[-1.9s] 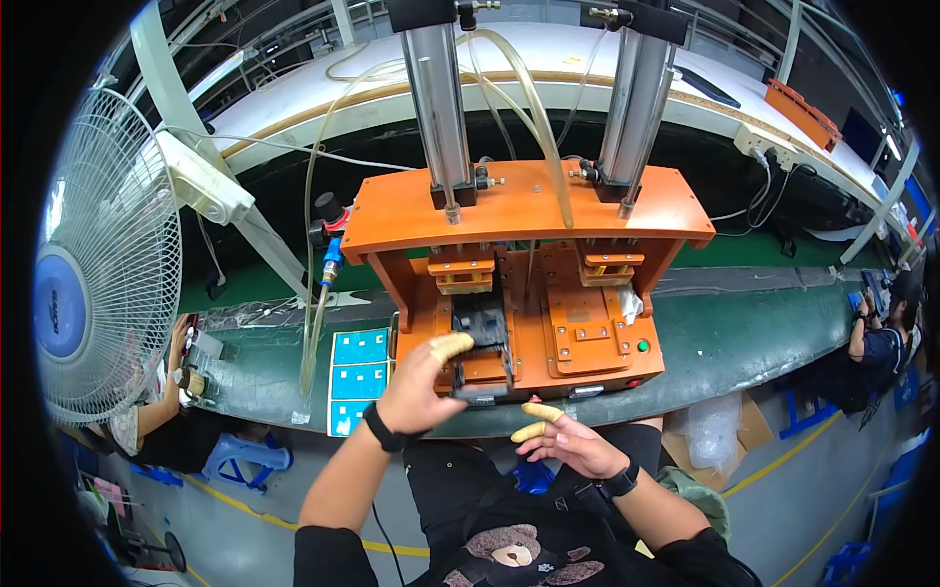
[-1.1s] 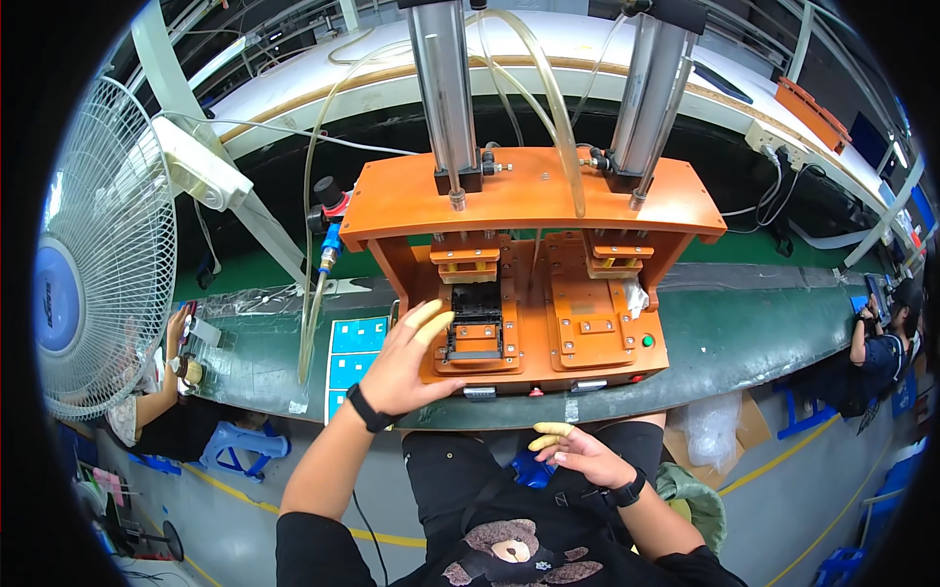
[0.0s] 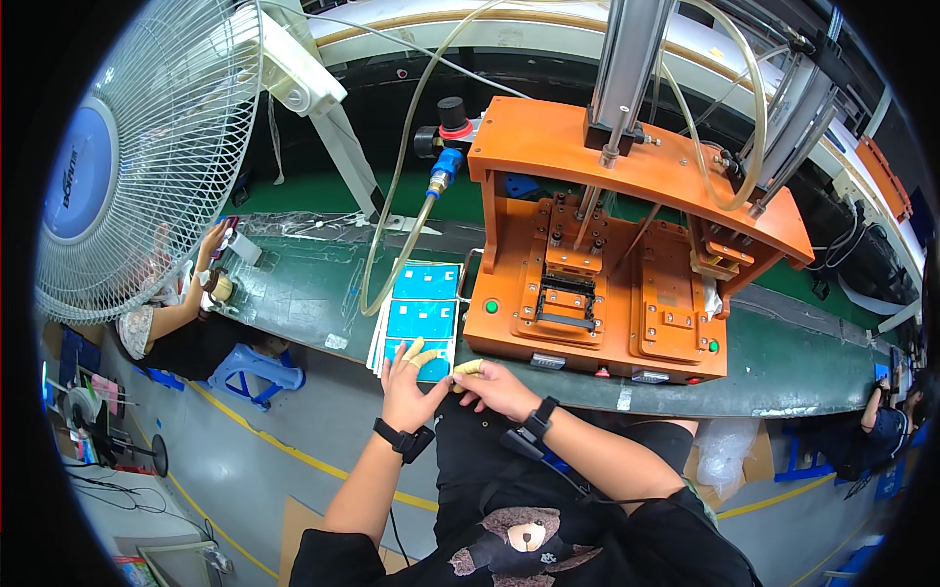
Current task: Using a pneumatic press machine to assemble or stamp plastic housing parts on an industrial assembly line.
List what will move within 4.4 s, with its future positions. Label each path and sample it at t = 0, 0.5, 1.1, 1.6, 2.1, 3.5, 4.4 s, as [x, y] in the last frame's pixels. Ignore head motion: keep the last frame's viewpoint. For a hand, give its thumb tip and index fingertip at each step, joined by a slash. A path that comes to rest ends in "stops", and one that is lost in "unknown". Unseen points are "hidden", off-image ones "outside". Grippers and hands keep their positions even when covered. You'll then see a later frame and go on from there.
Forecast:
black plastic housing: [567, 299] [567, 299] [577, 273] [765, 348] [743, 293] hidden hidden
blue adhesive film: [425, 361] [316, 311] [546, 460] [558, 310] [554, 259] [576, 256] [576, 256]
left hand: [446, 381]/[433, 357] [284, 311]/[280, 309] [506, 441]/[516, 408] [545, 260]/[542, 237] [506, 187]/[525, 177] [501, 309]/[501, 277] [510, 316]/[472, 263]
right hand: [458, 378]/[454, 379] [453, 383]/[455, 382] [582, 316]/[577, 301] [803, 389]/[797, 374] [748, 313]/[741, 308] [720, 282]/[714, 283] [733, 253]/[742, 249]

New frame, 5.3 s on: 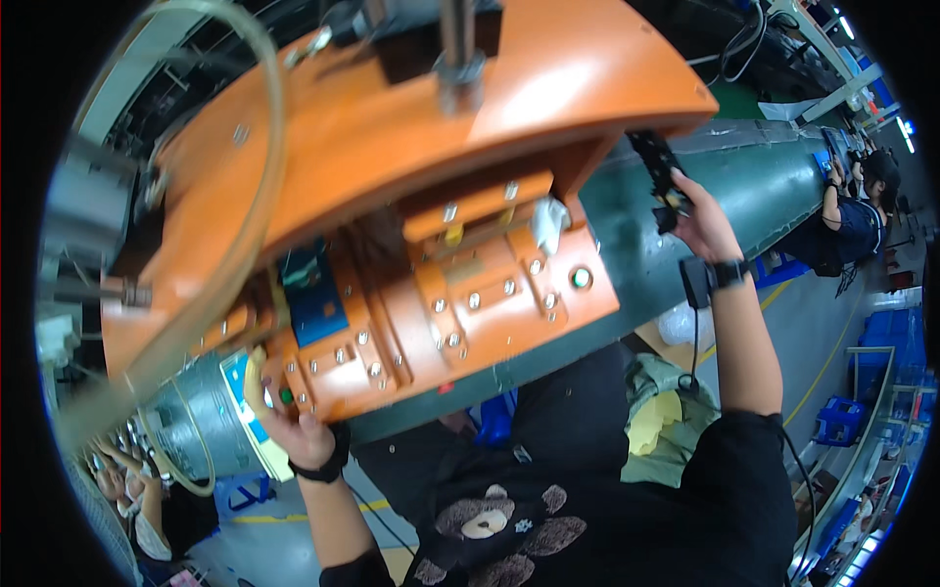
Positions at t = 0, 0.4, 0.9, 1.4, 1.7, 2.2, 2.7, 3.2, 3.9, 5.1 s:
black plastic housing: [660, 178] [667, 314] [453, 440] [306, 359] [317, 346] [319, 367] [319, 367] [319, 367] [310, 357] [610, 130]
blue adhesive film: hidden [257, 433] [257, 433] [257, 433] [257, 433] [257, 433] [268, 420] [280, 403] [333, 512] [320, 288]
pale yellow backing sheet: [257, 418] [257, 418] [257, 418] [257, 418] [257, 418] [257, 418] [257, 418] [273, 431] [270, 447] [270, 447]
left hand: [305, 415]/[254, 361] [313, 410]/[269, 376] [474, 502]/[452, 472] [326, 395]/[298, 339] [327, 393]/[315, 338] [322, 418]/[273, 379] [295, 412]/[275, 394] [281, 387]/[278, 387] [294, 487]/[292, 483] [258, 231]/[266, 197]
right hand: [677, 172]/[658, 178] [689, 376]/[650, 335] [511, 498]/[450, 442] [516, 450]/[484, 419] [522, 442]/[496, 410] [506, 452]/[482, 421] [471, 458]/[447, 429] [335, 480]/[305, 442] [365, 403]/[345, 385] [617, 146]/[603, 145]

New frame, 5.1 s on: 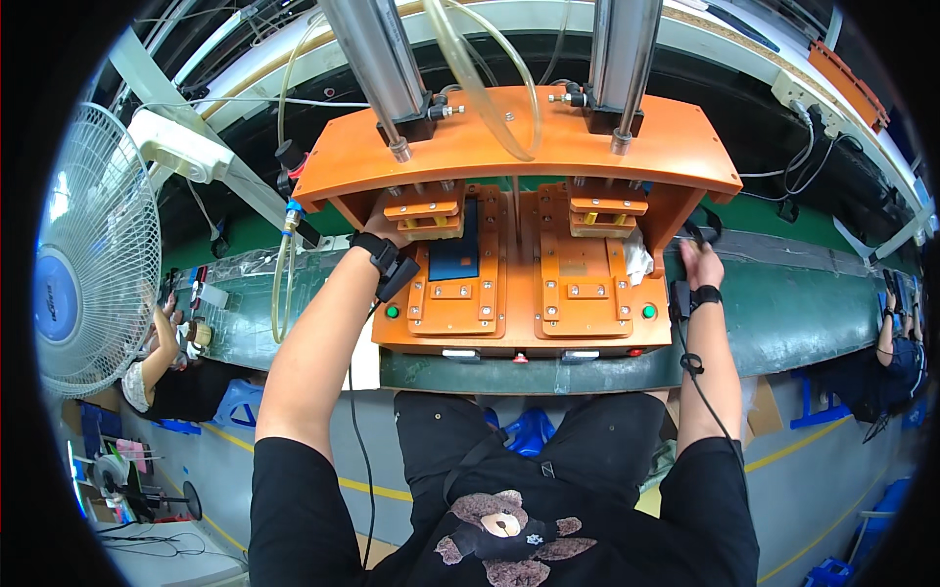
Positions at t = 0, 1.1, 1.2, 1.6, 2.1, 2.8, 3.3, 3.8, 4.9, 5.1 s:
black plastic housing: hidden hidden hidden [759, 197] [759, 197] [733, 196] [743, 299] [507, 358] [436, 283] [436, 283]
left hand: [422, 191]/[434, 173] [446, 258]/[434, 235] [431, 251]/[429, 231] [389, 305]/[392, 279] [370, 305]/[375, 277] [382, 312]/[374, 296] [388, 307]/[378, 278] [493, 443]/[502, 395] [433, 335]/[433, 271] [404, 356]/[392, 305]
right hand: [704, 242]/[694, 240] [679, 235]/[676, 239] [684, 235]/[681, 238] [677, 236]/[674, 240] [715, 216]/[727, 212] [720, 209]/[734, 213] [751, 344]/[732, 335] [541, 435]/[505, 397] [545, 425]/[534, 400] [544, 423]/[535, 400]

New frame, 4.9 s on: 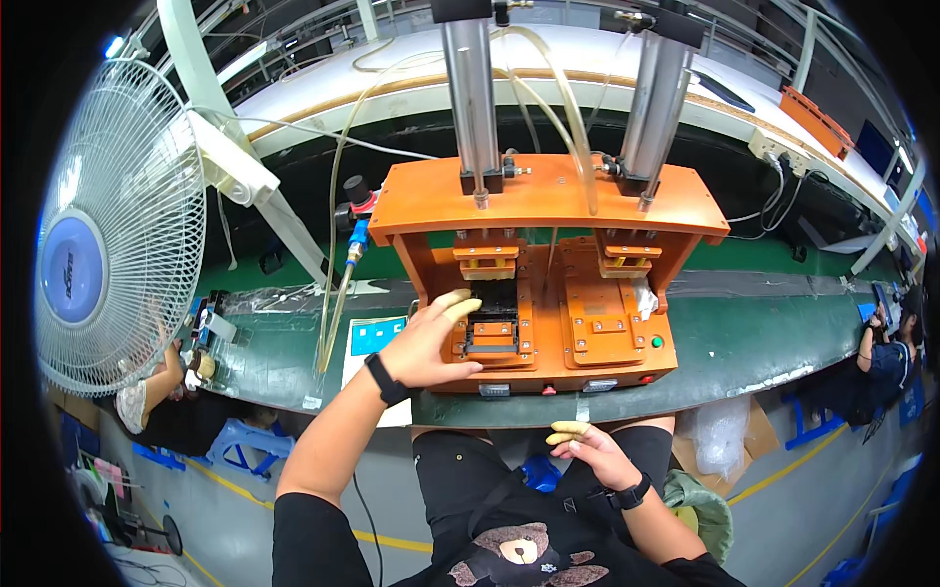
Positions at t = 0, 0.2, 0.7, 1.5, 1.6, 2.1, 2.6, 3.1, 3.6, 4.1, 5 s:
black plastic housing: [493, 311] [493, 311] [493, 311] [493, 311] [493, 311] [493, 311] [493, 311] [493, 311] [493, 311] [481, 307] [712, 293]
blue adhesive film: [376, 336] [376, 336] [376, 336] [361, 329] [356, 347] [428, 411] [469, 416] [542, 445] [546, 459] [504, 451] [479, 319]
pale yellow backing sheet: [374, 371] [374, 371] [370, 376] [355, 361] [359, 377] [447, 442] [499, 444] [709, 514] hidden hidden hidden
left hand: [471, 366]/[472, 307] [438, 388]/[429, 339] [425, 417]/[399, 374] [364, 400]/[363, 395] [376, 421]/[369, 415] [494, 491]/[482, 458] [474, 443]/[474, 427] [524, 455]/[531, 444] [528, 463]/[532, 452] [478, 452]/[483, 442] [457, 282]/[462, 259]
right hand: [571, 447]/[558, 426] [569, 446]/[558, 426] [546, 452]/[533, 434] [505, 453]/[491, 433] [500, 448]/[485, 427] [480, 432]/[467, 431] [521, 447]/[513, 431] [711, 505]/[704, 503] [712, 484]/[709, 481] [502, 351]/[498, 330] [734, 331]/[727, 323]

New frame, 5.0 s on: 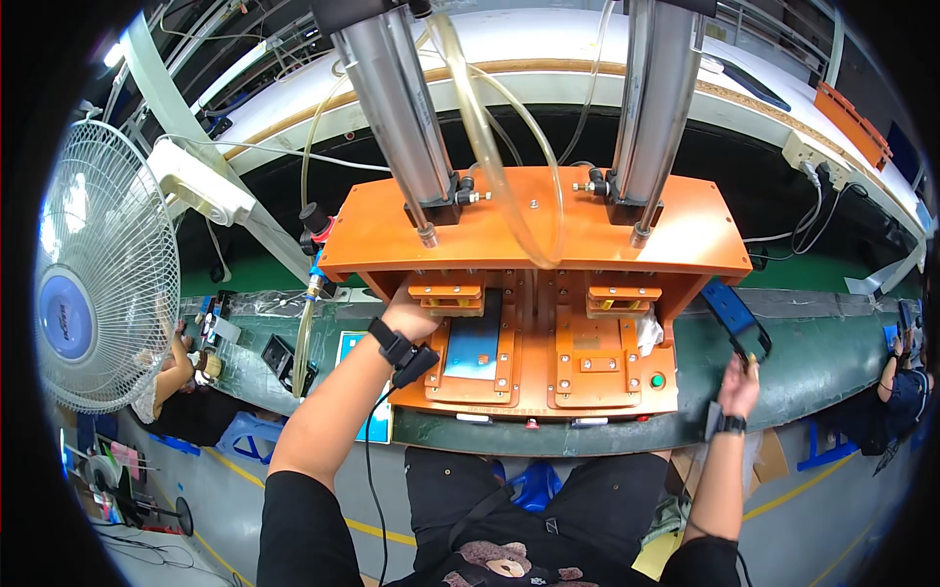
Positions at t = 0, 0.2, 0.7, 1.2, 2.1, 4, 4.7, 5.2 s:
black plastic housing: hidden hidden hidden hidden [740, 321] [715, 365] stops
black plastic housing: [288, 364] [288, 364] [288, 364] [288, 364] [285, 360] [431, 479] [539, 454] [514, 444]
blue adhesive film: [473, 342] [478, 318] [473, 324] [480, 330] [473, 324] stops
left hand: [451, 301]/[458, 276] [455, 291]/[462, 267] [463, 284]/[476, 272] [460, 321]/[466, 299] [312, 373]/[273, 370] [408, 520]/[403, 499] [478, 532]/[461, 461] [519, 510]/[476, 417]
right hand: [755, 363]/[749, 352] [710, 291]/[700, 289] [699, 287]/[693, 290] [707, 247]/[729, 234] [733, 356]/[762, 332] [435, 570]/[421, 500] [501, 549]/[519, 488] [502, 542]/[527, 475]

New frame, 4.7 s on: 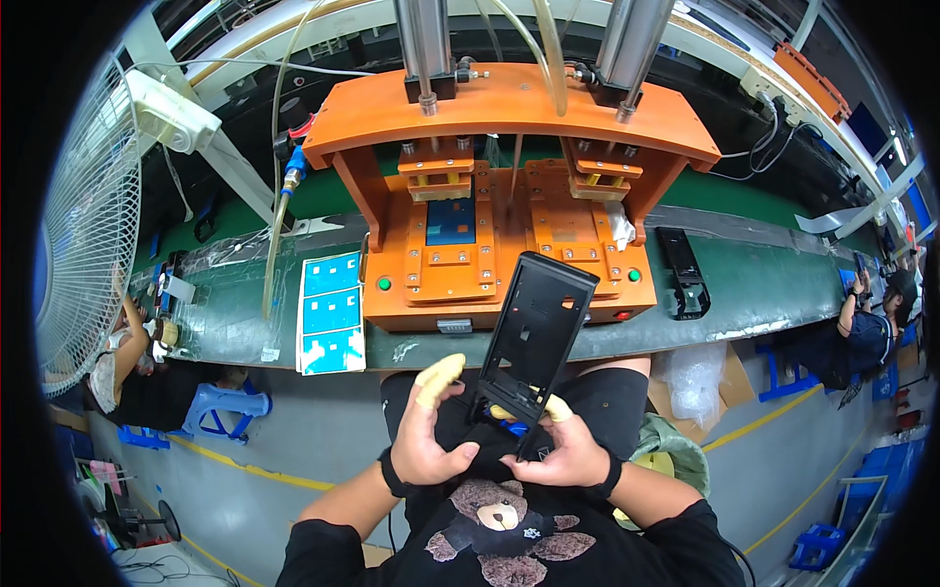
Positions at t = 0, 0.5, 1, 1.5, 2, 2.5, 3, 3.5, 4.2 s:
black plastic housing: [532, 349] [506, 337] [520, 327] [541, 309] [482, 301] [447, 241] [442, 234] [451, 251] [451, 251]
left hand: [480, 446]/[451, 366] [522, 410]/[464, 312] [532, 390]/[481, 301] [518, 362]/[489, 296] [410, 353]/[401, 319] [404, 358]/[398, 331] [397, 357]/[392, 331] [399, 330]/[385, 286] [376, 370]/[354, 342]
right hand: [505, 465]/[516, 390] [505, 457]/[522, 374] [520, 424]/[529, 380] [592, 411]/[570, 384] [563, 383]/[538, 358] [483, 294]/[452, 262] [451, 300]/[445, 241] [472, 349]/[468, 293] [398, 371]/[394, 369]

